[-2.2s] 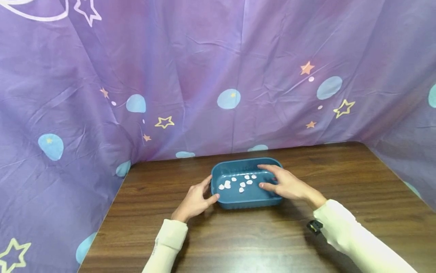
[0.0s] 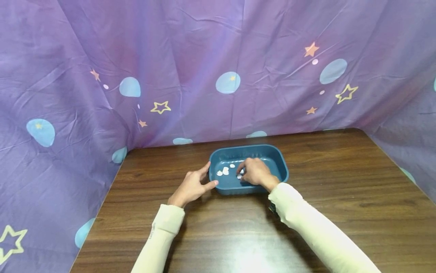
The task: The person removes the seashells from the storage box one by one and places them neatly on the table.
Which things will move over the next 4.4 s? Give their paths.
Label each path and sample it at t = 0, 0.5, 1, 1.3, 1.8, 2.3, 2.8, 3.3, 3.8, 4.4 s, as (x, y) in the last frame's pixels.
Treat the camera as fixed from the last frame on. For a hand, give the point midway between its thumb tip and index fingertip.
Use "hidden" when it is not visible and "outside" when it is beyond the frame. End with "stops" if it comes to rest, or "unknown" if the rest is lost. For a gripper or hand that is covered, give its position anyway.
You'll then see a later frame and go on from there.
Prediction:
small white seashell: (239, 177) (239, 177) (240, 176) (240, 176) (241, 175) (240, 172) (238, 174) (235, 180) (232, 188) (225, 208)
right hand: (245, 176) (244, 176) (245, 176) (246, 177) (246, 176) (247, 173) (244, 175) (241, 181) (238, 190) (231, 207)

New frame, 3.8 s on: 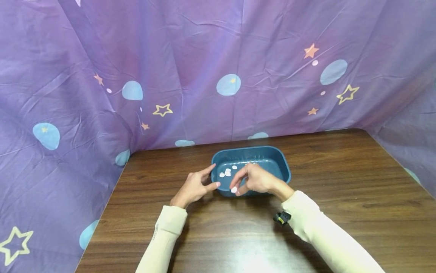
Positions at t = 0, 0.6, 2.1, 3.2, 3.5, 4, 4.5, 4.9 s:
small white seashell: (234, 190) (226, 209) (232, 213) stops
right hand: (240, 191) (233, 208) (240, 211) (237, 211) (236, 207) (237, 191) (239, 182) (242, 176)

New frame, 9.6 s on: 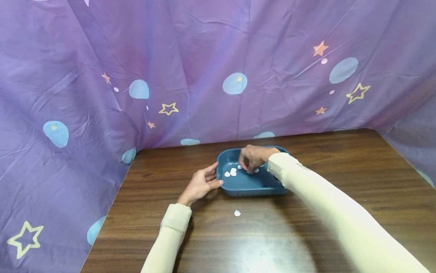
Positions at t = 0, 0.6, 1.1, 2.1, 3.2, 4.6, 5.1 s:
small white seashell: (247, 171) (247, 168) (249, 174) (251, 185) (249, 206) (248, 212) (247, 212)
right hand: (255, 171) (254, 169) (255, 176) (256, 188) (256, 207) stops

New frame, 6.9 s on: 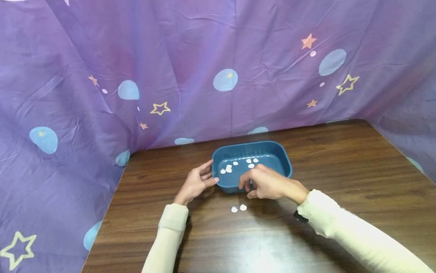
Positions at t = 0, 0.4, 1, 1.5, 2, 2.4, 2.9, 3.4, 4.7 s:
right hand: (250, 192) (253, 181) (258, 172) (257, 165) (256, 158) (258, 159) (256, 161) (259, 164) (256, 165)

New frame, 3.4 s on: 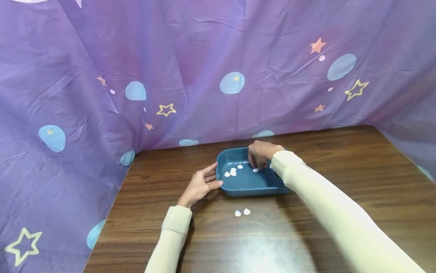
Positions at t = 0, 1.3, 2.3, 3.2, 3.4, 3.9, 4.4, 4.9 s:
small white seashell: (255, 170) (254, 170) (251, 169) (246, 173) (247, 175) (250, 184) (255, 195) (259, 205)
right hand: (264, 168) (261, 169) (258, 167) (252, 172) (253, 175) (255, 182) (259, 193) (263, 204)

